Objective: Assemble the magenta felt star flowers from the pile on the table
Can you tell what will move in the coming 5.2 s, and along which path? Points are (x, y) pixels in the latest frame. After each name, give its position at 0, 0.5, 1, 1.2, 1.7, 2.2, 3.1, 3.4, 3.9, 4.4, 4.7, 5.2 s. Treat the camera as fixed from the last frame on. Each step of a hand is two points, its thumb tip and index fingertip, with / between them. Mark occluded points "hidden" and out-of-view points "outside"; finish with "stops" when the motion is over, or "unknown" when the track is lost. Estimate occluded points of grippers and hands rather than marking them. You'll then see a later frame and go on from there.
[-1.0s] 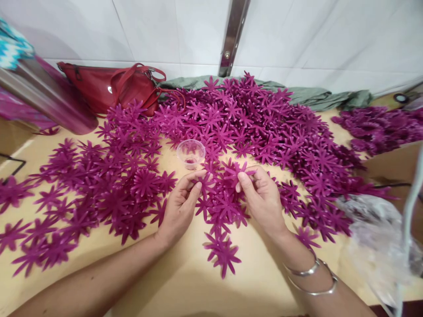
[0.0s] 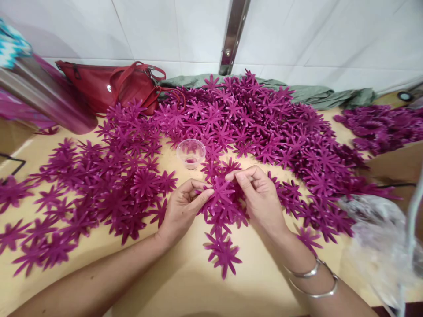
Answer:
small stack of magenta felt flowers: (221, 190) (216, 185) (217, 186) (218, 191) (215, 184) (217, 191) (220, 188) (219, 185) (216, 192) (211, 193) (218, 188) (216, 189)
left hand: (214, 189)/(208, 193) (213, 188)/(208, 191) (213, 189)/(209, 184) (217, 193)/(209, 192) (210, 187)/(208, 188) (218, 194)/(210, 193) (215, 190)/(212, 194) (213, 188)/(207, 183) (218, 195)/(211, 193) (222, 197)/(209, 204) (219, 195)/(217, 200) (218, 194)/(213, 200)
right hand: (238, 173)/(235, 177) (241, 171)/(241, 175) (219, 191)/(220, 177) (213, 197)/(214, 184) (244, 170)/(245, 175) (213, 198)/(215, 182) (248, 169)/(250, 173) (237, 174)/(238, 170) (212, 199)/(215, 188) (213, 201)/(216, 196) (223, 184)/(224, 188) (240, 172)/(243, 175)

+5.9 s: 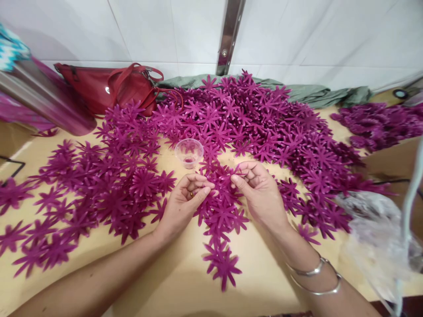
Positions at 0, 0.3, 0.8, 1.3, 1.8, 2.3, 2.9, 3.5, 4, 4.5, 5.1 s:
small stack of magenta felt flowers: (218, 186) (219, 184) (224, 180) (220, 182) (215, 182) (215, 181) (218, 178) (224, 185) hidden hidden hidden
cluster of magenta felt flowers: (222, 220) (222, 220) (222, 220) (222, 220) (222, 220) (222, 220) (222, 220) (222, 220) (217, 206) (164, 197) (160, 207)
left hand: (210, 187)/(206, 182) (201, 181)/(205, 178) (212, 189)/(211, 180) (214, 190)/(210, 180) (209, 186)/(209, 188) (211, 186)/(217, 187) (203, 182)/(208, 178) (213, 194)/(216, 185) (247, 293)/(255, 242) (163, 223)/(171, 213) (203, 253)/(212, 227)
right hand: (230, 176)/(238, 169) (232, 173)/(236, 170) (236, 169)/(236, 170) (225, 179)/(229, 174) (217, 189)/(219, 182) (224, 181)/(222, 184) (256, 161)/(256, 159) (245, 168)/(237, 163) (228, 177)/(219, 166) (165, 229)/(169, 199) (212, 177)/(208, 167)

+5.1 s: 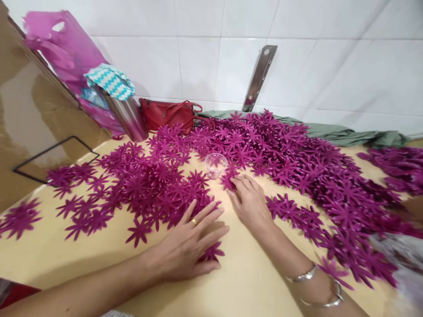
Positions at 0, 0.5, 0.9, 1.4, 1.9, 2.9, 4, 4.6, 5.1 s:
magenta felt star flower: (229, 179) (247, 175) (251, 176) (239, 184) (188, 194) hidden hidden hidden hidden
left hand: (217, 256)/(228, 232) (176, 179)/(185, 178) (174, 178)/(181, 174) (208, 208)/(215, 194) (212, 216)/(224, 206) (170, 176)/(179, 166) (180, 199)/(182, 180) (207, 188)/(199, 164) (217, 169)/(210, 158)
right hand: (232, 188)/(229, 179) (253, 178)/(251, 181) (256, 176)/(254, 176) (244, 189)/(238, 182) (251, 193)/(239, 183) (300, 201)/(290, 188) (300, 231)/(299, 218) (235, 199)/(234, 202) (240, 187)/(236, 176)

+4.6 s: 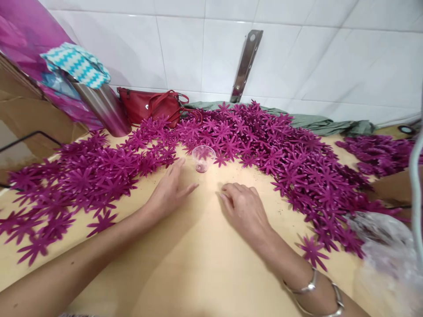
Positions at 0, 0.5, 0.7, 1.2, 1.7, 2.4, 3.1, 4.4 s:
clear plastic cup: (203, 158) (200, 156) (190, 147) (179, 136) (183, 130) (173, 118) (169, 113) (173, 117)
left hand: (196, 183)/(187, 158) (206, 163)/(199, 151) (197, 154)/(187, 141) (189, 143)/(175, 126) (194, 140)/(178, 119) (186, 127)/(173, 106) (186, 121)/(171, 99) (196, 130)/(179, 103)
right hand: (225, 192)/(223, 194) (230, 179)/(225, 169) (219, 172)/(218, 167) (201, 172)/(197, 166) (194, 160)/(194, 145) (180, 164)/(183, 162) (150, 189)/(164, 169) (158, 163)/(161, 155)

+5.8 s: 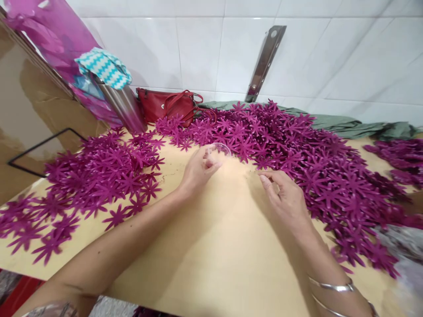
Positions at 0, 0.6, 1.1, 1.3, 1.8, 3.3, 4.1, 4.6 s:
white paper tissue: hidden hidden hidden hidden outside (159, 183) (253, 245) (301, 273)
left hand: (220, 163)/(217, 147) (219, 185)/(216, 165) (166, 165)/(162, 149) (154, 155)/(153, 142) (159, 168)/(162, 160) (187, 213)/(187, 208) (228, 216)/(219, 189) (287, 224)/(299, 223)
right hand: (262, 177)/(258, 176) (266, 179)/(261, 175) (261, 183)/(256, 179) (257, 184)/(253, 181) (255, 184)/(252, 182) (173, 186)/(182, 174) (240, 245)/(265, 214) (329, 289)/(316, 267)

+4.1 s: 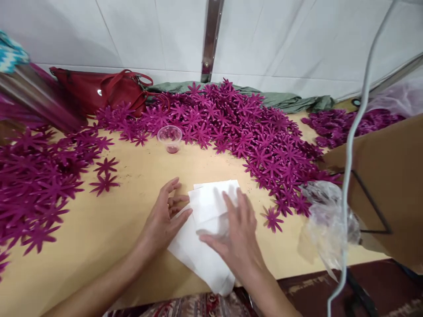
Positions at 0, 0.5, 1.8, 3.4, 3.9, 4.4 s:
clear plastic cup: (171, 139) (171, 139) (171, 139) (135, 106) (174, 120) (206, 164)
white paper tissue: (208, 227) (243, 239) (213, 177) (99, 172) (111, 212) (101, 174)
left hand: (188, 206)/(178, 182) (239, 199)/(247, 197) (251, 146)/(262, 153) (144, 119)/(142, 74) (177, 129)/(183, 93) (211, 171)/(229, 150)
right hand: (202, 227)/(221, 196) (264, 242)/(255, 229) (217, 163)/(211, 155) (103, 160)/(96, 152) (119, 198)/(115, 178) (105, 182)/(108, 167)

